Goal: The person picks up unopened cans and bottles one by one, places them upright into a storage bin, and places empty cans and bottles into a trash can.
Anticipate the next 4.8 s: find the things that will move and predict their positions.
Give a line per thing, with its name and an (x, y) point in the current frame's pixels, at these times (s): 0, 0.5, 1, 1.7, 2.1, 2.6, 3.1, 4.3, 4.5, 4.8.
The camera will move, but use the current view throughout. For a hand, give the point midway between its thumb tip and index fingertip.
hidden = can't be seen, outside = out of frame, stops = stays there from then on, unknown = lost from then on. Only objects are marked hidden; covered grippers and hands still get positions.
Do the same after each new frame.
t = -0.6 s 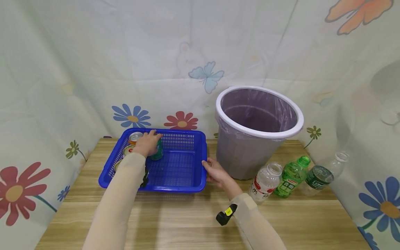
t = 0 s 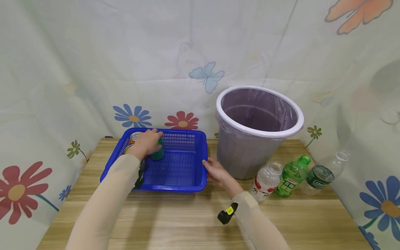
left hand: (167, 141) (176, 148) (183, 157) (188, 155) (192, 152) (200, 143) (205, 130) (215, 109) (218, 106) (222, 104)
right hand: (205, 160) (205, 161) (207, 162) (211, 168) (216, 174) (226, 181) (242, 175) (285, 166) stops

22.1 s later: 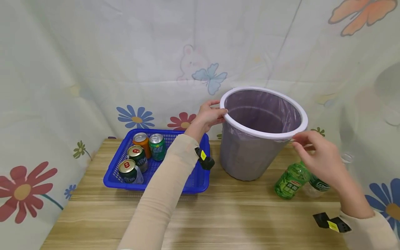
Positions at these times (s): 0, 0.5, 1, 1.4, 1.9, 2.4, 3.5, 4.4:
right hand: (295, 142) (303, 139) (305, 142) (309, 147) (310, 157) (307, 165) (297, 173) (292, 174)

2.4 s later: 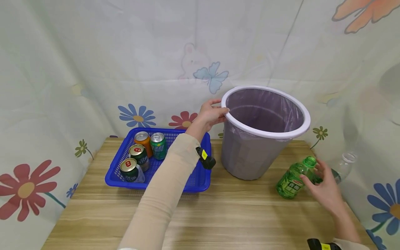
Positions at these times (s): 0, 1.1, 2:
right hand: (310, 165) (299, 172) (294, 174)

